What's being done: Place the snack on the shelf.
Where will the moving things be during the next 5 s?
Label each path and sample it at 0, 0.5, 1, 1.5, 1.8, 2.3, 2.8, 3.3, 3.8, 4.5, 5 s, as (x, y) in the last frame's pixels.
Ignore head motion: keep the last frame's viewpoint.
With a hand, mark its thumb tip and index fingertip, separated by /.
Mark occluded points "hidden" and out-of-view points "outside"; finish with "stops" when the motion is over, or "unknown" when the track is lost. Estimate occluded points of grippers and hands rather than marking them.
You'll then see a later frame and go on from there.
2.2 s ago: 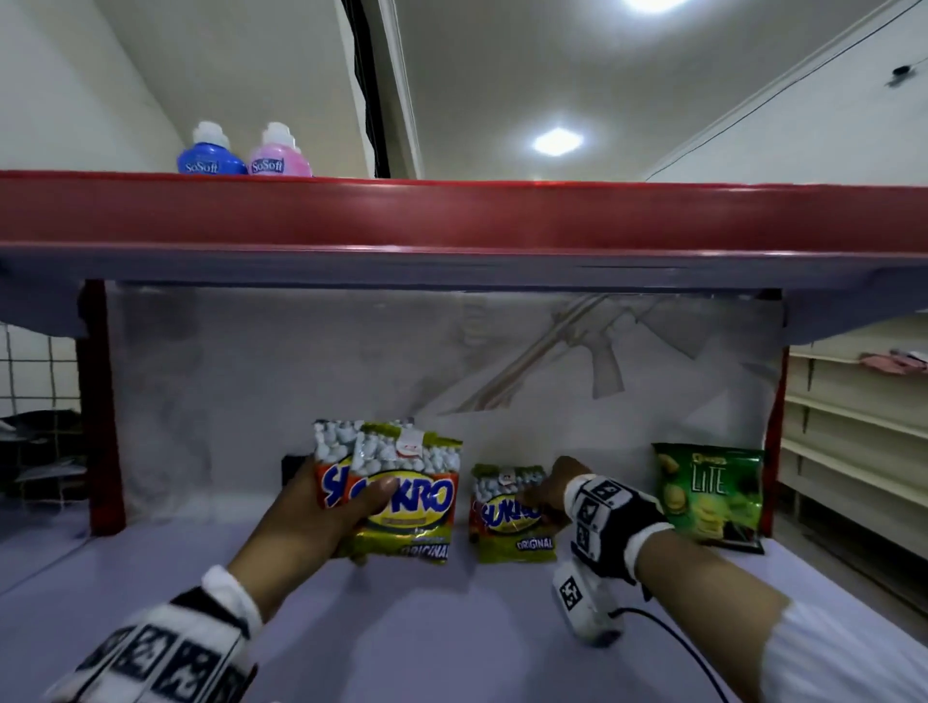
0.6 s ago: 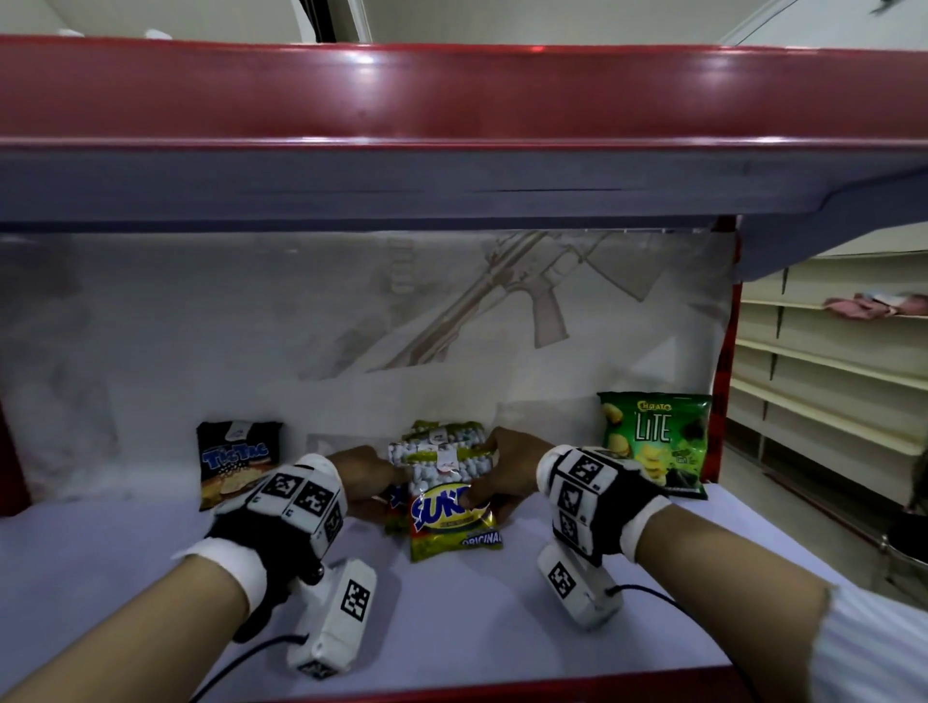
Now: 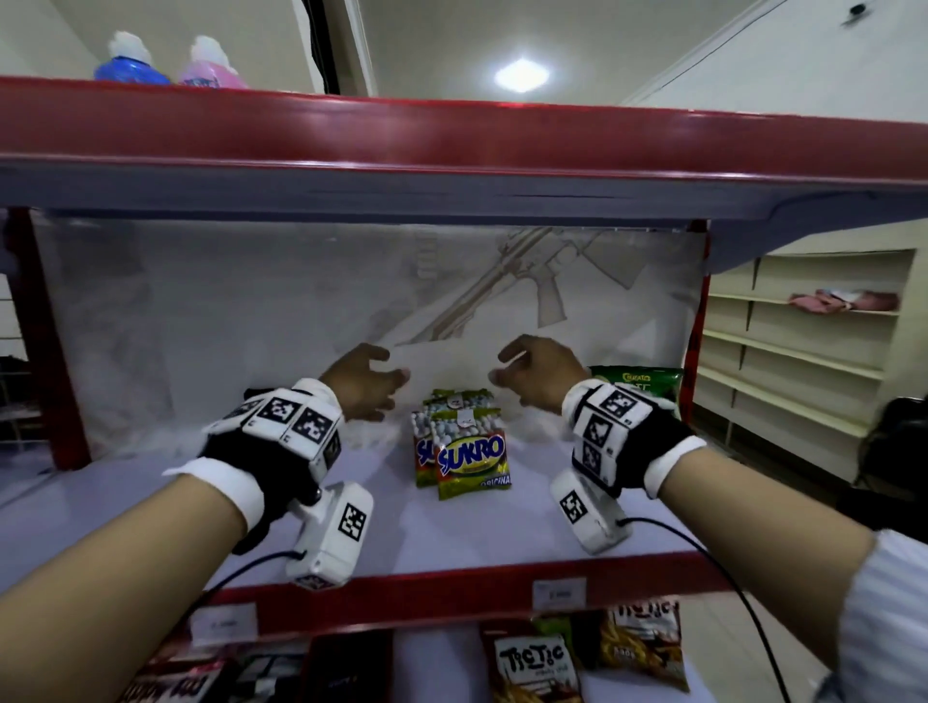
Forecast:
left hand: (410, 371)/(392, 358) (311, 507)/(308, 528) outside outside outside outside outside outside outside outside outside
right hand: (486, 373)/(498, 361) (425, 514)/(427, 521) outside outside outside outside outside outside outside outside outside

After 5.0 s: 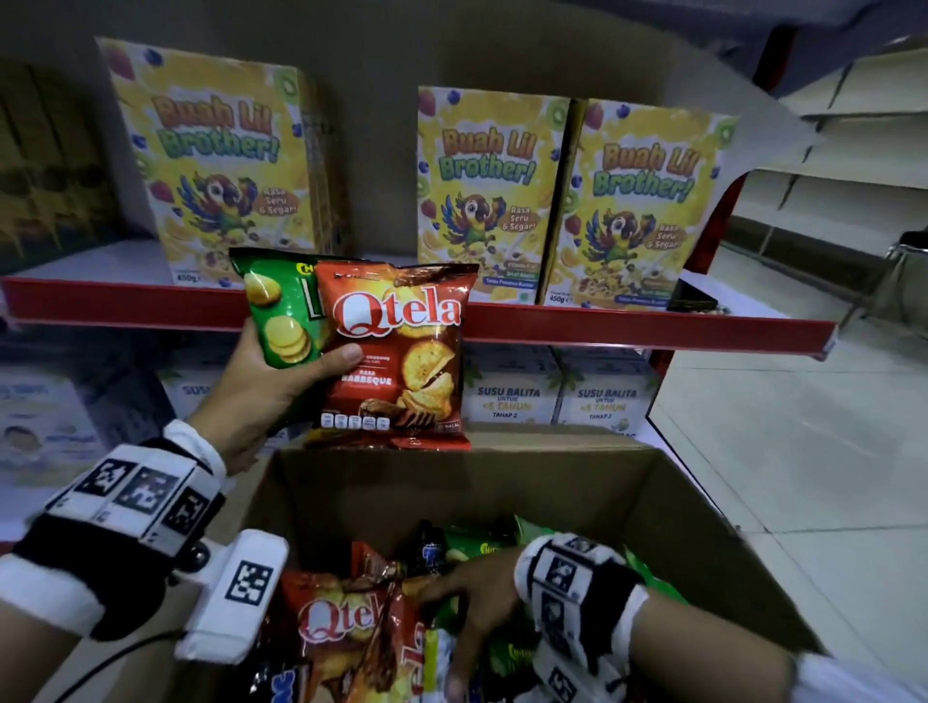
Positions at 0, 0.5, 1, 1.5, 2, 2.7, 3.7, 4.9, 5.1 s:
green Chitato Lite chip bag: (284, 319) (262, 297) (245, 282) (286, 264) (297, 247) (292, 117) hidden hidden hidden
red Qtela barbecue chip bag: (394, 355) (381, 336) (369, 315) (385, 306) (395, 294) (376, 140) hidden hidden hidden
red Qtela barbecue chip bag: (409, 638) (411, 639) (546, 353) (522, 320) (524, 310) (484, 171) hidden hidden hidden
left hand: (352, 353)/(320, 297) (339, 338)/(301, 279) (338, 320)/(268, 267) (380, 308)/(307, 256) (389, 305)/(333, 237) (394, 219)/(296, 157) unknown
right hand: (442, 658)/(403, 600) (415, 635)/(394, 598) (564, 282)/(520, 310) (527, 299)/(498, 277) (519, 271)/(504, 268) (473, 192)/(479, 181) unknown

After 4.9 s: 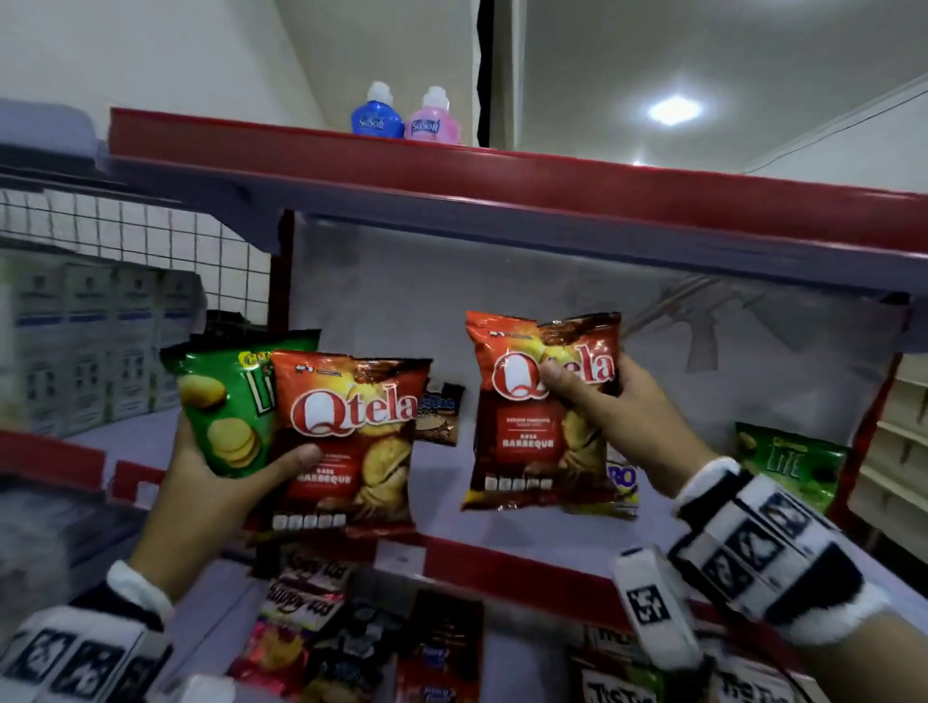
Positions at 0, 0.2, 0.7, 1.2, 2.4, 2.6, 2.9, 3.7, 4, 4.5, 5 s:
green Chitato Lite chip bag: (232, 409) (147, 375) (91, 326) (128, 343) (194, 367) (231, 365) (346, 373) (766, 454) (787, 490) (788, 487) (780, 498)
red Qtela barbecue chip bag: (345, 445) (241, 400) (113, 341) (109, 347) (315, 379) (382, 399) stops
red Qtela barbecue chip bag: (541, 410) (462, 381) (326, 364) (315, 381) (301, 376) stops
left hand: (310, 461)/(256, 393) (227, 411)/(177, 359) (125, 356)/(87, 311) (137, 369)/(123, 322) (177, 380)/(167, 335) (201, 363)/(200, 332) (311, 370)/(326, 344) (597, 504)/(600, 498) (593, 517)/(591, 518) (585, 512)/(584, 516) (574, 508)/(579, 512)
right hand: (555, 378)/(559, 357) (459, 348)/(485, 333) (310, 340)/(345, 346) (304, 344)/(342, 358) (374, 389)/(381, 391) (378, 364)/(400, 355) (354, 333)/(383, 318) (784, 439)/(791, 427) (807, 482)/(824, 482) (809, 482)/(836, 490) (808, 460)/(810, 445)

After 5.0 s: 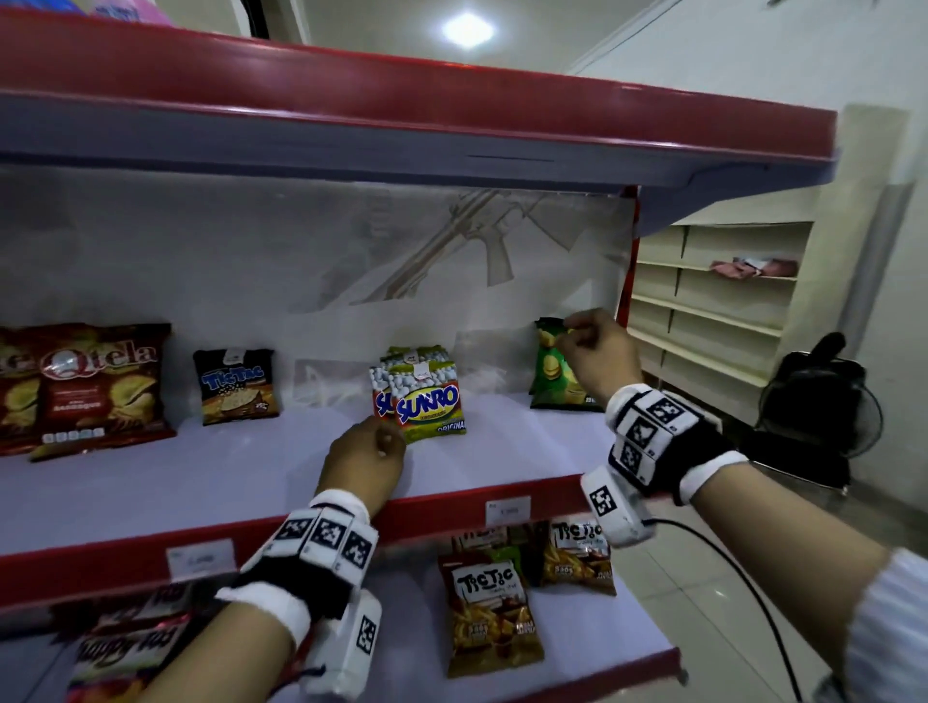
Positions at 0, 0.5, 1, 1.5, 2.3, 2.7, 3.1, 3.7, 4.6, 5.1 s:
left hand: (392, 434)/(399, 437) (343, 642)/(350, 634) outside outside outside outside outside outside outside outside
right hand: (568, 336)/(568, 323) (449, 605)/(447, 588) outside outside outside outside outside outside outside outside

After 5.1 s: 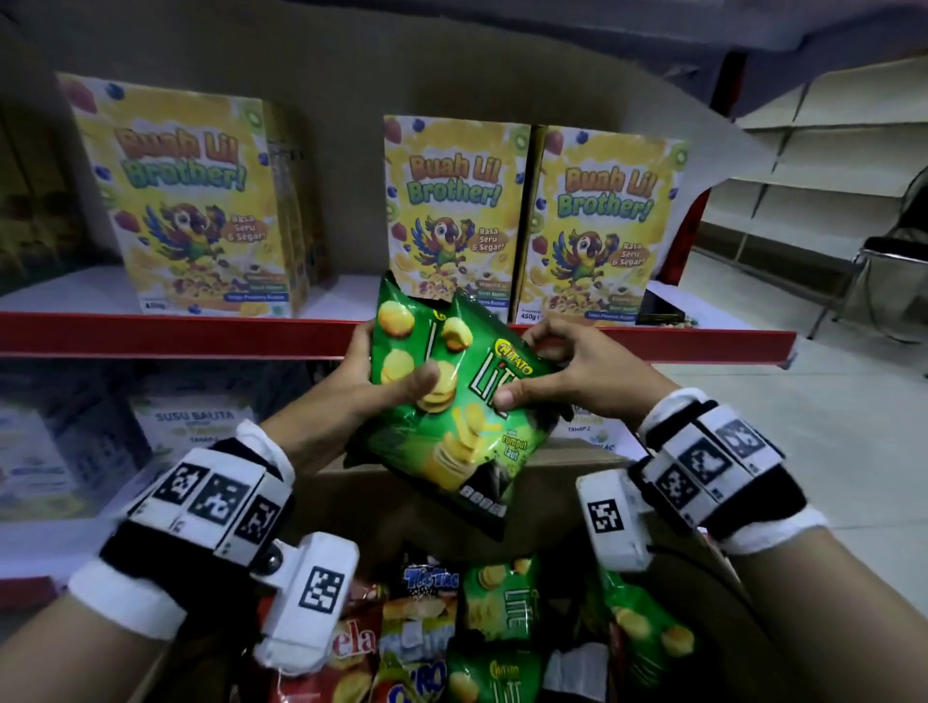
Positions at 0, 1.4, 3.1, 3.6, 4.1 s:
green Chitato Lite chip bag: (402, 336) (247, 265) outside hidden hidden
green Chitato Lite chip bag: (471, 413) (366, 293) hidden hidden hidden
green Chitato Lite chip bag: (493, 678) (522, 364) outside hidden hidden
left hand: (441, 373)/(419, 322) (350, 306)/(273, 253) outside unknown
right hand: (499, 401)/(517, 355) (559, 331)/(536, 305) outside unknown

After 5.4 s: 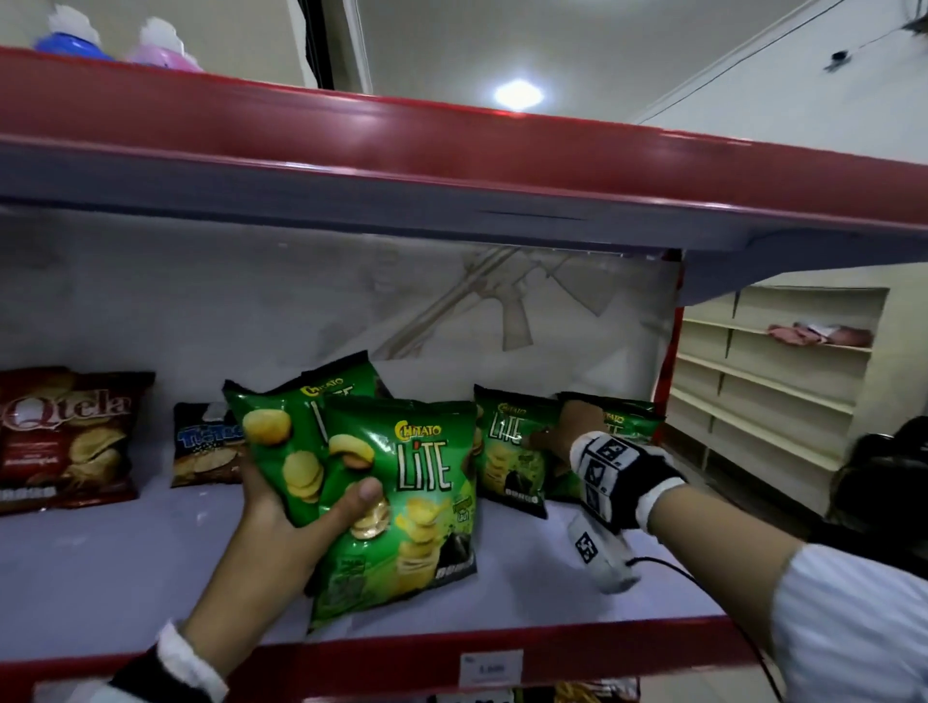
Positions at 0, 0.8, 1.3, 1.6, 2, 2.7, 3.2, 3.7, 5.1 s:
green Chitato Lite chip bag: (294, 435) (510, 422) (512, 446) (513, 459) (515, 462) (527, 467) (527, 467) (527, 467) hidden
green Chitato Lite chip bag: (394, 507) (618, 449) (623, 469) (623, 469) (625, 468) (606, 493) (606, 493) (606, 493) hidden
green Chitato Lite chip bag: (515, 449) (472, 421) (472, 421) (472, 421) (472, 421) (472, 421) (472, 421) (472, 421) hidden
left hand: (364, 498)/(306, 417) (543, 433)/(498, 400) unknown
right hand: (520, 443)/(553, 441) (640, 455)/(630, 410) (633, 481)/(634, 469) (630, 479)/(630, 467) (635, 458)/(653, 458) (526, 396)/(531, 399) (389, 642)/(388, 648) outside outside

